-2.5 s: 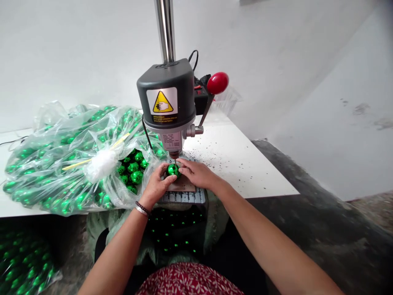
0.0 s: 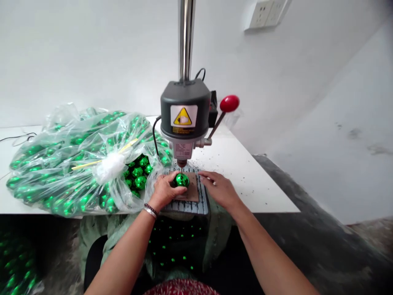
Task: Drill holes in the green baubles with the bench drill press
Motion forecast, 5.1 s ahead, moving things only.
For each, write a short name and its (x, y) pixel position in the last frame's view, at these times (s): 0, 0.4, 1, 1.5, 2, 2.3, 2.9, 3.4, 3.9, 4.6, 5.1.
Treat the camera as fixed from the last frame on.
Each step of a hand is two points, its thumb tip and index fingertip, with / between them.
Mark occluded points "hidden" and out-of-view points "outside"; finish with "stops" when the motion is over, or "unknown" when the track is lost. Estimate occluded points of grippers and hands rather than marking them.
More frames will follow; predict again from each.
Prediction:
drill press lever with red knob: (229, 104) (229, 104) (238, 135) (235, 156) (224, 179) (238, 119) (243, 110) (239, 109) (234, 109) (232, 109) (235, 112)
shiny green bauble: hidden hidden hidden hidden hidden hidden hidden (153, 180) (169, 185) (176, 181) (181, 180)
left hand: (184, 190)/(180, 174) (185, 189)/(181, 173) (185, 190)/(181, 172) (184, 190)/(181, 173) (184, 191)/(181, 173) (184, 191)/(182, 175) (142, 186)/(145, 178) (146, 177)/(154, 169) (174, 190)/(167, 177) (178, 188)/(176, 173) (186, 187)/(182, 172)
right hand: (203, 176)/(198, 172) (238, 75)/(225, 97) (222, 118)/(224, 132) (219, 149)/(223, 155) (214, 171)/(216, 173) (220, 114)/(226, 124) (226, 102)/(224, 110) (221, 101)/(225, 112) (217, 100)/(226, 111) (217, 101)/(228, 112) (221, 102)/(230, 114)

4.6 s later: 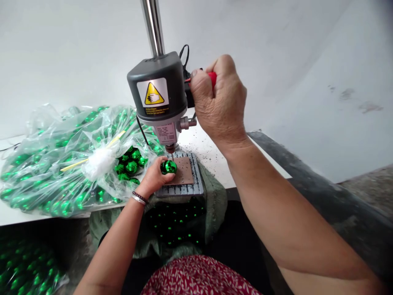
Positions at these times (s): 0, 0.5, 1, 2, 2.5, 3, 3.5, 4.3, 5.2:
drill press lever with red knob: (209, 79) (212, 83) (214, 83) (214, 85) (216, 131) (213, 148) (209, 158) (220, 95) (214, 96)
left hand: (172, 174)/(168, 160) (180, 172)/(175, 158) (177, 169)/(176, 163) (179, 175)/(176, 159) (180, 176)/(176, 159) (180, 176)/(177, 160) (180, 176)/(177, 161) (139, 167)/(144, 159) (166, 172)/(167, 163)
right hand: (191, 72)/(204, 83) (194, 72)/(207, 84) (195, 75)/(208, 85) (198, 76)/(209, 86) (202, 123)/(209, 129) (200, 141)/(205, 143) (199, 149)/(202, 149) (202, 91)/(204, 98) (198, 88)/(206, 98)

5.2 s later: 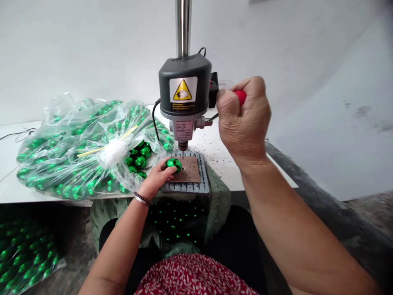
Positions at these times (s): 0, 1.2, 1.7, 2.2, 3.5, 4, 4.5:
drill press lever with red knob: (239, 98) (233, 68) (232, 68) (234, 70) (229, 148) (238, 82) (239, 83)
shiny green bauble: (174, 166) hidden hidden (184, 164) (183, 165) (178, 174) hidden
right hand: (224, 89)/(229, 98) (224, 62)/(232, 73) (224, 60)/(231, 72) (222, 62)/(232, 74) (218, 145)/(217, 146) (223, 74)/(229, 86) (224, 73)/(226, 89)

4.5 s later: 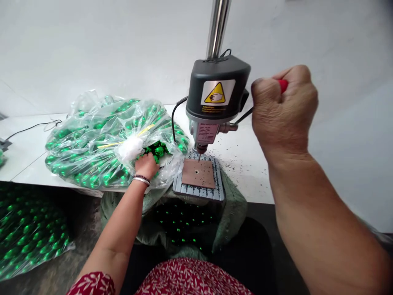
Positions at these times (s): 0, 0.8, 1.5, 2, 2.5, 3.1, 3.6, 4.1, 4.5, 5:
drill press lever with red knob: (281, 86) (278, 86) (276, 88) (277, 77) (275, 76) (278, 89) (272, 134) (257, 159) (278, 93) (281, 93)
shiny green bauble: hidden (188, 169) (196, 166) (194, 165) (193, 163) (198, 168) (199, 167) (198, 167) (196, 170) hidden
left hand: (157, 164)/(154, 158) (192, 176)/(189, 163) (200, 172)/(197, 158) (199, 168)/(196, 162) (198, 167)/(195, 159) (204, 174)/(199, 161) (204, 175)/(199, 160) (204, 175)/(201, 164) (202, 178)/(199, 163) (155, 161)/(156, 155)
right hand: (264, 75)/(262, 93) (258, 80)/(270, 90) (258, 81)/(270, 90) (257, 72)/(275, 83) (258, 68)/(274, 81) (259, 82)/(274, 91) (254, 127)/(260, 133) (244, 152)/(246, 153) (258, 87)/(266, 96) (261, 87)/(259, 97)

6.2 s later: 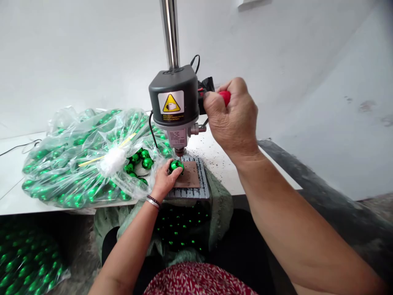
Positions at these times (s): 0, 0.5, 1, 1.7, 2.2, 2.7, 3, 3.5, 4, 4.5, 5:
drill press lever with red knob: (223, 98) (224, 97) (223, 93) (227, 100) (227, 139) (222, 157) (226, 144) (229, 100) (228, 100) stops
shiny green bauble: (177, 167) (180, 169) (180, 167) (182, 170) (183, 171) (183, 171) (183, 171) (163, 201) hidden hidden hidden
shiny green bauble: hidden hidden hidden hidden hidden hidden hidden hidden hidden (164, 172) (176, 168)
left hand: (180, 168)/(175, 160) (183, 172)/(177, 161) (183, 172)/(177, 162) (186, 176)/(179, 163) (187, 177)/(180, 164) (187, 177)/(180, 164) (187, 177)/(181, 165) (153, 177)/(154, 167) (150, 170)/(146, 161) (160, 171)/(162, 168) (181, 170)/(175, 162)
right hand: (207, 92)/(214, 98) (206, 93)/(216, 99) (209, 88)/(214, 95) (211, 93)/(221, 101) (212, 132)/(218, 138) (209, 153)/(212, 154) (211, 137)/(216, 139) (213, 98)/(216, 105) (213, 97)/(219, 104) (209, 96)/(218, 101) (207, 95)/(218, 101)

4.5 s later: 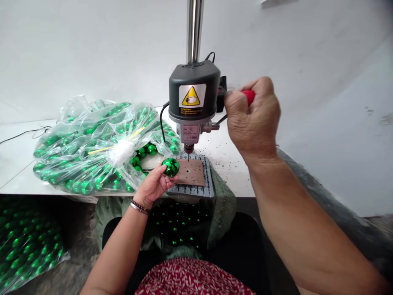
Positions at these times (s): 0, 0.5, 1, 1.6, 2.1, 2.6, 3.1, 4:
drill press lever with red knob: (247, 98) (247, 96) (248, 96) (245, 131) (238, 150) (248, 104) (245, 80) (240, 85)
shiny green bauble: (171, 167) (183, 165) (189, 168) (188, 168) (189, 168) (189, 167) (174, 200) hidden
left hand: (168, 165)/(169, 163) (187, 167)/(182, 158) (192, 174)/(186, 160) (192, 175)/(186, 160) (193, 175)/(186, 161) (194, 174)/(188, 163) (177, 203)/(176, 181) unknown
right hand: (230, 92)/(238, 98) (228, 91)/(239, 97) (229, 91)/(241, 98) (229, 124)/(235, 131) (227, 140)/(229, 143) (230, 104)/(235, 112) (231, 77)/(237, 89) (222, 80)/(226, 93)

